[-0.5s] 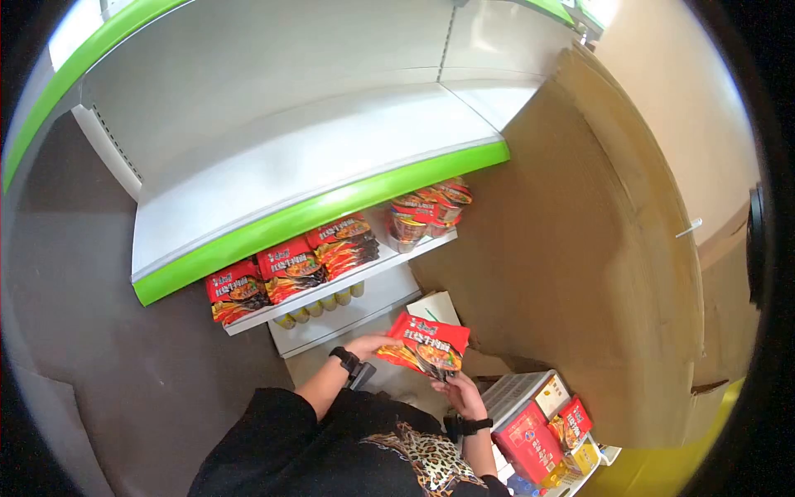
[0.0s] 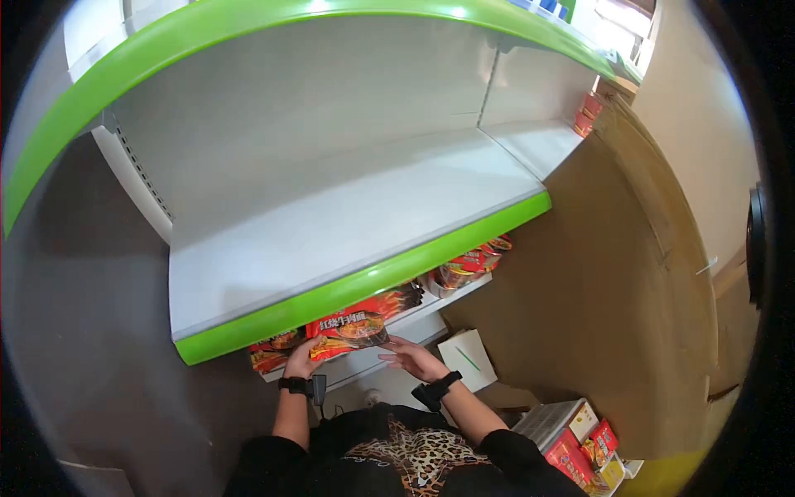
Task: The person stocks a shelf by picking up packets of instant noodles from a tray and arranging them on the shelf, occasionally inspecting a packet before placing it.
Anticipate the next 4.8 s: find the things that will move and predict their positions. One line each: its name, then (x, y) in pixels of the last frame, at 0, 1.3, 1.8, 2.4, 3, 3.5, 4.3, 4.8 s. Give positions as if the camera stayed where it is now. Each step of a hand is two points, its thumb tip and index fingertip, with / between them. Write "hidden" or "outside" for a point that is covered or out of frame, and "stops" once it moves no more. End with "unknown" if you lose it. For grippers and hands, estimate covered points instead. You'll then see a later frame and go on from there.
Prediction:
red instant noodle packet: (347, 333) hidden (342, 314) stops
red instant noodle packet: (600, 442) (600, 442) (600, 442) (600, 442) (600, 442) (580, 448) (523, 398) (394, 333)
left hand: (319, 338)/(322, 337) (309, 334)/(304, 326) (329, 326)/(330, 325) (490, 360)/(487, 355) (530, 404)/(529, 402) (533, 417)/(530, 416) (501, 387)/(496, 392) (362, 349)/(369, 343)
right hand: (397, 348)/(387, 339) (416, 339)/(406, 335) (534, 387)/(529, 380) (574, 477)/(571, 470) (597, 472)/(596, 470) (561, 469)/(558, 467) (528, 432)/(522, 418) (435, 356)/(426, 359)

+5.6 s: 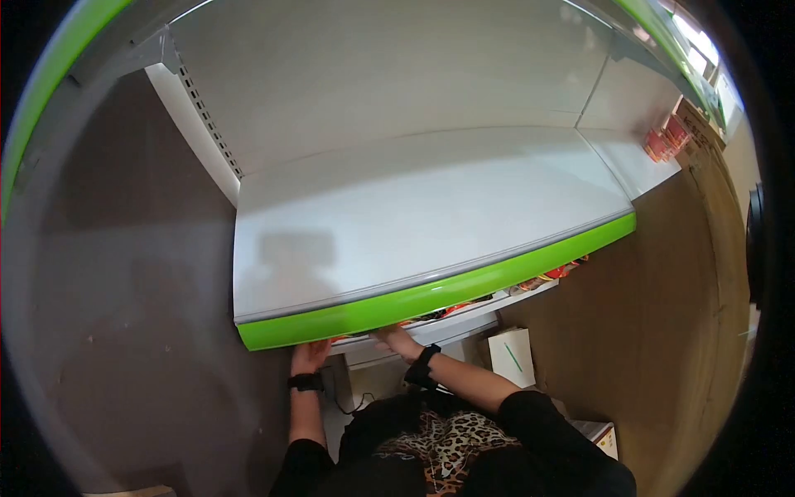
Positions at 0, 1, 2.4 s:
left hand: (309, 331)/(315, 331) (340, 329)/(346, 330) (395, 342)/(398, 344)
right hand: (378, 335)/(372, 329) (462, 365)/(465, 356) (579, 462)/(590, 431)

